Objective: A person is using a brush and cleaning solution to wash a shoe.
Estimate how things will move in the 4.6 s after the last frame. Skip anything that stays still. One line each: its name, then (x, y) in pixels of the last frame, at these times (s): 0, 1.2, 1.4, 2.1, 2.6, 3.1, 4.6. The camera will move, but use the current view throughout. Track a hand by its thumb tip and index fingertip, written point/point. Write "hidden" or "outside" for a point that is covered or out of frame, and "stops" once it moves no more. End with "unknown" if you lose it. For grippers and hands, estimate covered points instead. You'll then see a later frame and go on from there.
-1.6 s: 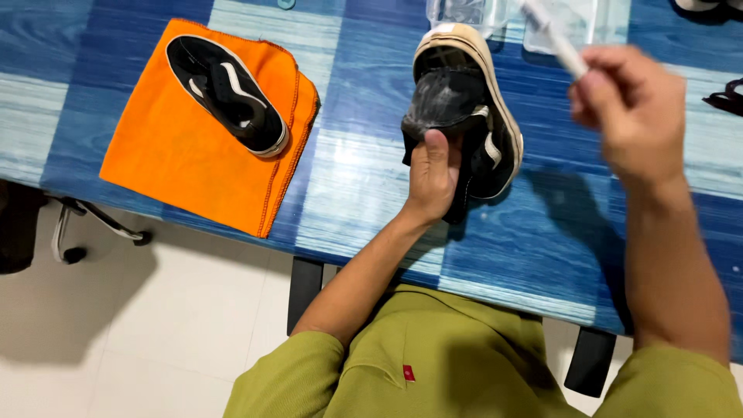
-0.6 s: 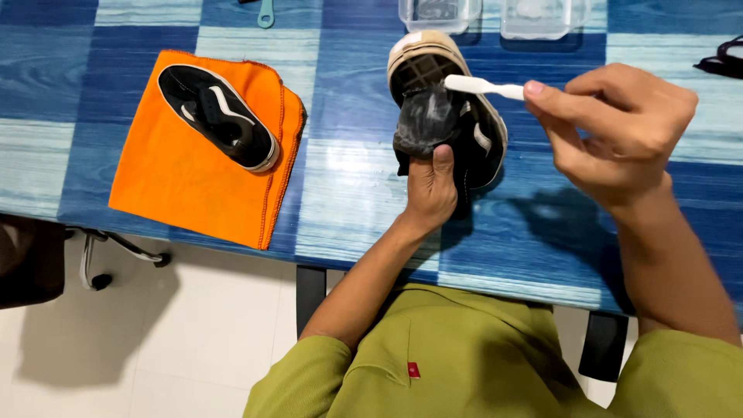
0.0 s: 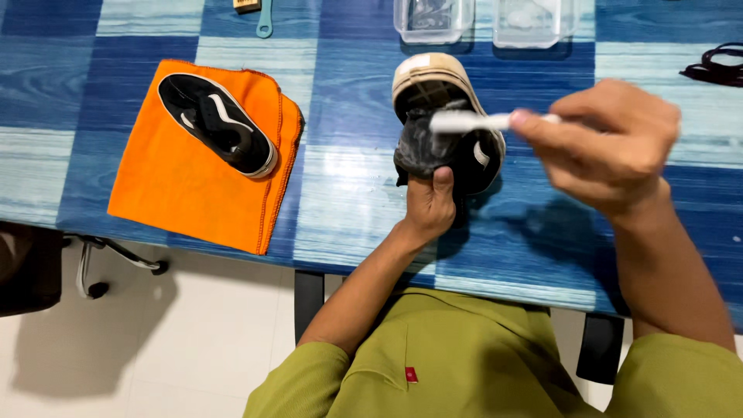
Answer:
black sneaker with loose sole: (448, 128) (506, 130) (507, 125) (490, 107) (477, 110) (484, 124) (508, 125)
white toothbrush: (495, 121) (606, 71) (619, 62) (584, 60) (542, 92) (580, 100) hidden
left hand: (444, 170)/(443, 133) (521, 191)/(530, 155) (518, 187)/(522, 181) (470, 140)/(487, 149) (447, 132)/(462, 156) (508, 157)/(490, 109) (500, 146)/(503, 133)
right hand: (525, 120)/(513, 128) (552, 118)/(559, 118) (553, 108)/(558, 113) (626, 61)/(586, 74) (579, 88)/(567, 69) (604, 76)/(595, 65) outside

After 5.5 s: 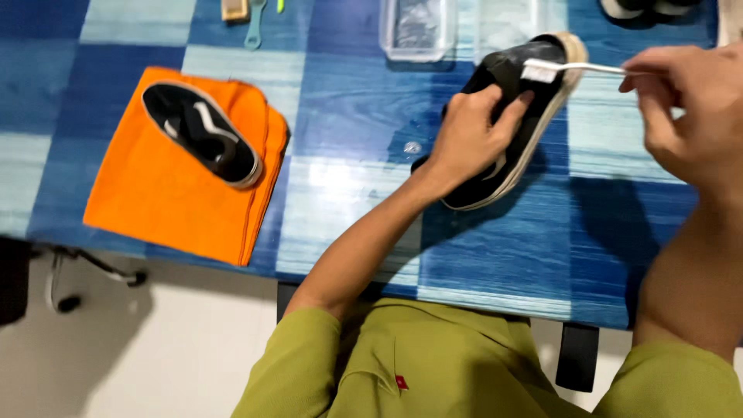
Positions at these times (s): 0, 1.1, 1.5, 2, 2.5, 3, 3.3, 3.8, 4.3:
black sneaker with loose sole: (511, 122) (521, 122) (514, 116) (501, 111) (492, 109) (499, 111) (500, 111) (484, 107) (431, 114)
white toothbrush: (584, 69) (595, 62) (573, 91) (570, 58) (546, 78) (551, 87) (552, 84) (549, 46) (459, 89)
left hand: (526, 98)/(501, 127) (518, 98)/(517, 112) (515, 60)/(486, 103) (489, 61)/(476, 101) (470, 69)/(458, 110) (473, 74)/(462, 116) (466, 73)/(459, 114) (455, 80)/(453, 122) (385, 79)/(402, 78)
right hand: (648, 71)/(636, 58) (636, 48)/(603, 63) (602, 84)/(581, 91) (589, 56)/(576, 59) (574, 59)/(560, 71) (573, 68)/(571, 69) (572, 69)/(573, 70) (569, 41)/(562, 47) (513, 106)/(478, 92)

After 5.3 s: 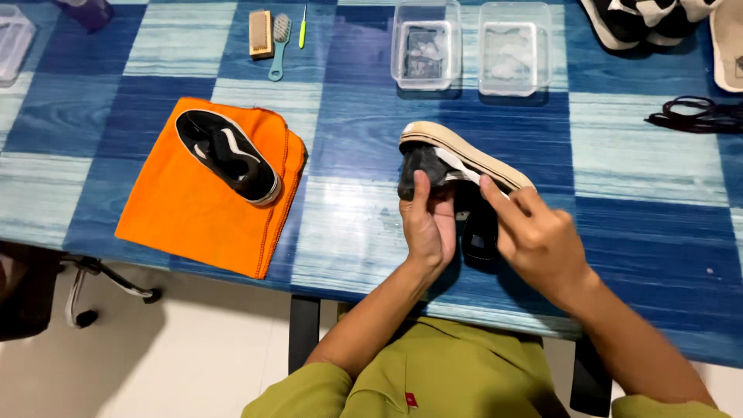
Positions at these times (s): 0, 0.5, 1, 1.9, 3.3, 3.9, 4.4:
black sneaker with loose sole: (460, 176) (453, 176) (454, 183) (453, 188) (477, 202) (469, 194) (468, 210)
white toothbrush: (467, 172) (463, 182) (459, 189) (463, 193) (506, 186) (550, 162) (505, 60)
left hand: (419, 169)/(425, 154) (401, 168)/(411, 156) (395, 168)/(407, 159) (400, 168)/(410, 163) (463, 196)/(474, 189) (444, 187)/(458, 175) (440, 210)/(450, 202)
right hand: (507, 205)/(480, 187) (492, 221)/(468, 188) (487, 228)/(464, 192) (497, 241)/(471, 192) (528, 197)/(513, 179) (583, 184)/(564, 173) (521, 85)/(518, 76)

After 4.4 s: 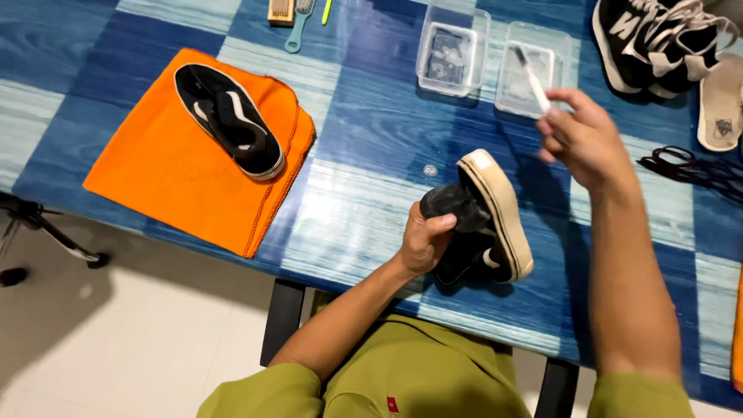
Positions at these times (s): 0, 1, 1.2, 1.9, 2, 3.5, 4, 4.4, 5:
black sneaker with loose sole: (481, 221) (476, 209) (480, 186) (488, 187) (489, 191) (515, 227) (535, 190) (531, 195) (527, 196)
white toothbrush: (535, 84) (490, 59) (530, 66) (560, 145) (567, 147) (542, 194) (576, 192) (574, 186) (551, 205)
left hand: (453, 216)/(464, 210) (429, 176)/(457, 163) (441, 129)/(481, 130) (489, 104)/(524, 135) (489, 114)/(516, 146) (489, 156)/(529, 232) (491, 141)/(580, 188) (466, 146)/(573, 190) (467, 148)/(569, 187)
right hand: (546, 110)/(544, 101) (503, 81)/(500, 75) (544, 97)/(538, 85) (571, 141)/(571, 132) (576, 142)/(577, 132) (555, 185)/(570, 175) (575, 189)/(628, 171) (575, 192)/(622, 178) (560, 200)/(608, 185)

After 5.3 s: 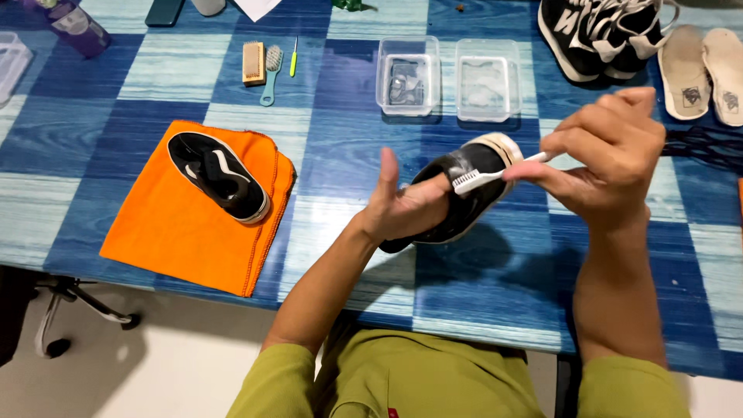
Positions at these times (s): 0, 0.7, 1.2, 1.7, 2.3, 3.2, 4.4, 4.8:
black sneaker with loose sole: (464, 192) (456, 192) (454, 192) (436, 174) (430, 167) (429, 170) (411, 163) (389, 167)
white toothbrush: (502, 173) (486, 166) (486, 161) (459, 169) (448, 156) (445, 158) (446, 161) (437, 67)
left hand: (389, 154)/(501, 171) (357, 143)/(476, 149) (354, 144)/(470, 146) (330, 136)/(444, 123) (323, 145)/(425, 119) (329, 145)/(426, 127) (308, 136)/(404, 115) (319, 139)/(366, 129)
right hand: (502, 177)/(540, 158) (483, 177)/(527, 156) (487, 166)/(523, 148) (460, 167)/(504, 154) (445, 168)/(485, 156) (447, 155)/(486, 148) (448, 158)/(480, 150) (474, 85)/(460, 75)

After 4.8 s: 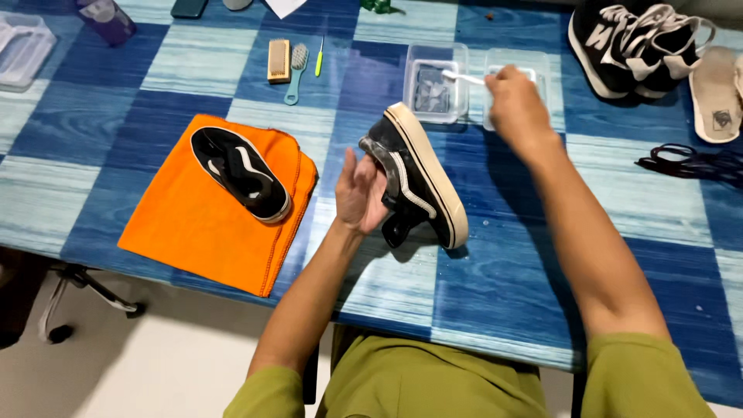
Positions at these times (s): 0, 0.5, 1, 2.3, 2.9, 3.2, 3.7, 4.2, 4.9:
black sneaker with loose sole: (418, 179) (411, 173) (443, 165) (462, 172) (468, 174) (469, 177) (466, 177) (462, 175) (470, 185)
white toothbrush: (467, 78) (462, 77) (518, 94) (474, 178) (471, 194) (469, 202) (478, 182) (482, 167) (483, 170)
left hand: (349, 147)/(398, 139) (376, 157)/(392, 137) (409, 130)/(439, 123) (394, 136)/(466, 130) (393, 140)/(471, 138) (392, 142)/(477, 140) (386, 141)/(477, 137) (380, 139)/(466, 134) (381, 141)/(477, 143)
right hand: (503, 98)/(489, 87) (489, 92)/(478, 88) (543, 119)/(530, 108) (512, 175)/(492, 172) (519, 189)/(492, 182) (520, 196)/(489, 191) (520, 184)/(498, 178) (512, 179)/(496, 175) (525, 168)/(508, 168)

